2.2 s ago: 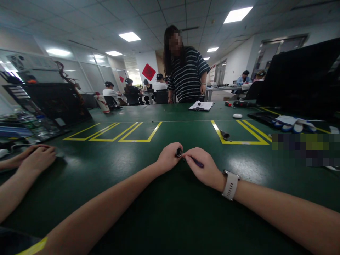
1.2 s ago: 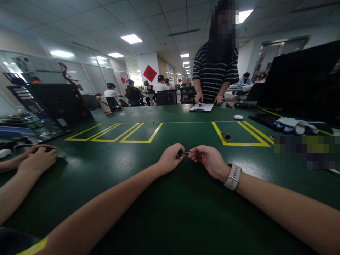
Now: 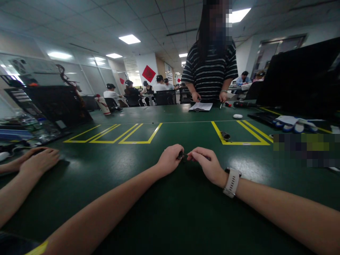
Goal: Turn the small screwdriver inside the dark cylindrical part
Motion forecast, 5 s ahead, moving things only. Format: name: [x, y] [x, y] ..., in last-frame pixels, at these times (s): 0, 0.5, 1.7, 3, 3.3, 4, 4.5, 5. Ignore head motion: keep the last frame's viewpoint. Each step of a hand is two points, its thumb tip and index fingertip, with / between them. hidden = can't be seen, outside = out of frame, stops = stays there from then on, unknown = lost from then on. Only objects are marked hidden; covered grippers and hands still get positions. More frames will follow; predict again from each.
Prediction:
dark cylindrical part with silver rim: [181, 154] [180, 155] [180, 153] [180, 154] [179, 153] [174, 148] [170, 144] [172, 147]
small purple-handled screwdriver: [195, 156] [196, 153] [195, 153] [196, 153] [197, 153] [193, 151] [187, 174] [195, 157]
left hand: [181, 156]/[182, 156] [183, 157]/[183, 157] [182, 154]/[182, 155] [183, 156]/[183, 155] [182, 155]/[182, 154] [179, 151]/[176, 147] [175, 146]/[174, 141] [180, 148]/[175, 147]
right hand: [192, 153]/[189, 160] [196, 149]/[192, 152] [196, 149]/[191, 153] [197, 149]/[193, 152] [200, 148]/[196, 153] [189, 151]/[186, 151] [184, 178]/[179, 175] [190, 158]/[184, 159]

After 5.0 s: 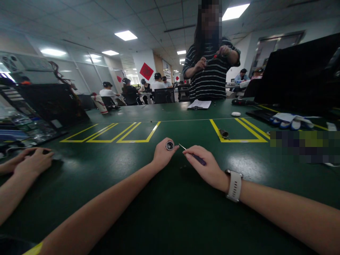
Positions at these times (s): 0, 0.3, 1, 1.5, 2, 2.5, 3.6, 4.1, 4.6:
dark cylindrical part with silver rim: [169, 145] [175, 151] [174, 150] [175, 151] [175, 151] [175, 150] [178, 154] [177, 154] [179, 156]
small purple-handled screwdriver: [193, 155] [195, 156] [193, 153] [191, 152] [191, 152] [192, 151] [197, 155] [198, 156] [200, 155]
left hand: [178, 146]/[173, 146] [181, 152]/[179, 152] [184, 154]/[180, 152] [184, 155]/[180, 154] [184, 154]/[183, 150] [184, 153]/[179, 153] [183, 157]/[180, 156] [183, 158]/[181, 157] [185, 161]/[183, 159]
right hand: [187, 157]/[182, 158] [188, 155]/[184, 156] [191, 149]/[189, 153] [192, 149]/[190, 152] [192, 150]/[191, 153] [193, 148]/[192, 151] [193, 150]/[194, 157] [192, 149]/[195, 157] [194, 148]/[197, 156]

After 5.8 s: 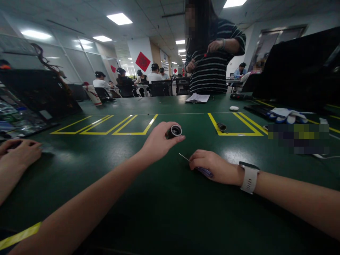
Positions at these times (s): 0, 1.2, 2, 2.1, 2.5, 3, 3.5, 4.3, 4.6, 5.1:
dark cylindrical part with silver rim: [174, 131] [179, 151] [183, 153] [183, 155] [185, 157] [183, 160] [181, 155] stops
small purple-handled screwdriver: [195, 166] [210, 149] [218, 156] [215, 167] [209, 172] [207, 179] [213, 150] [208, 152] [207, 152] [205, 169]
left hand: [184, 137]/[180, 131] [181, 154]/[182, 145] [184, 157]/[186, 148] [185, 157]/[186, 149] [188, 160]/[190, 152] [186, 159]/[190, 154] [184, 159]/[185, 151] [186, 158]/[184, 149] [185, 155]/[183, 148] [186, 158]/[187, 148]
right hand: [198, 172]/[190, 173] [203, 143]/[204, 153] [210, 154]/[206, 159] [206, 166]/[202, 169] [199, 171]/[195, 173] [196, 177]/[193, 177] [207, 147]/[205, 154] [200, 149]/[202, 158] [201, 149]/[200, 157] [198, 170]/[193, 171]

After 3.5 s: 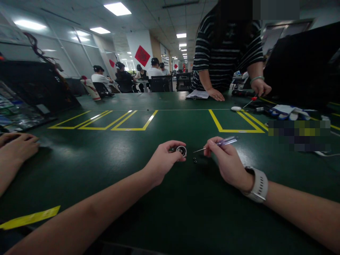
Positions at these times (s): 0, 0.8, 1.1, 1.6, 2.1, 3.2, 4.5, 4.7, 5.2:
small purple-handled screwdriver: [214, 146] [209, 148] [208, 147] [206, 165] [205, 167] [202, 173] stops
right hand: [208, 143]/[206, 149] [200, 145]/[202, 154] [201, 144]/[201, 153] [198, 166]/[194, 166] [196, 167]/[191, 168] [197, 173]/[190, 172] stops

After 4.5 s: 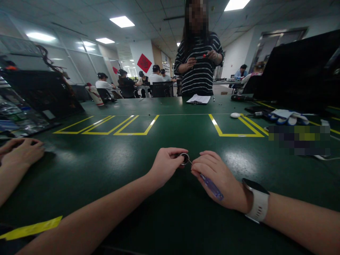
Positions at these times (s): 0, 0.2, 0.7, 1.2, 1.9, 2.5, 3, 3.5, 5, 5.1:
dark cylindrical part with silver rim: [184, 159] [184, 159] [183, 158] [182, 150] [182, 149] [184, 152] [188, 155] [186, 157] [186, 153] [185, 149]
small purple-handled screwdriver: [203, 176] [202, 177] [202, 176] [211, 149] [210, 152] [215, 159] [209, 164] [207, 168] [204, 158] [205, 155]
left hand: [187, 157]/[190, 153] [187, 157]/[190, 152] [187, 157]/[190, 152] [185, 152]/[183, 143] [185, 152]/[182, 144] [188, 155]/[184, 146] [191, 158]/[188, 151] [187, 157]/[189, 153] [187, 160]/[189, 148] [187, 155]/[189, 147]
right hand: [198, 177]/[192, 176] [197, 175]/[191, 175] [197, 177]/[192, 177] [206, 144]/[206, 151] [201, 150]/[202, 159] [206, 156]/[201, 159] [199, 164]/[194, 166] [197, 167]/[192, 169] [197, 157]/[194, 160] [196, 154]/[194, 156]

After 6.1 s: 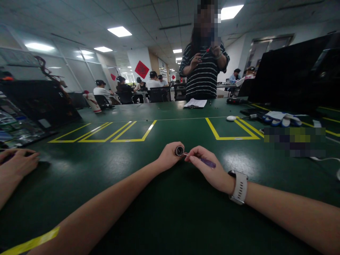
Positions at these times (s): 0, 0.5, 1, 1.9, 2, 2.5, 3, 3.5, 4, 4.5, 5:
small purple-handled screwdriver: [199, 159] [198, 159] [197, 158] [197, 152] stops
right hand: [191, 158]/[188, 159] [189, 157]/[185, 158] [189, 159]/[186, 160] [194, 150]/[190, 153] [194, 150]/[190, 152] [194, 150]/[187, 154] [195, 149]/[188, 153] stops

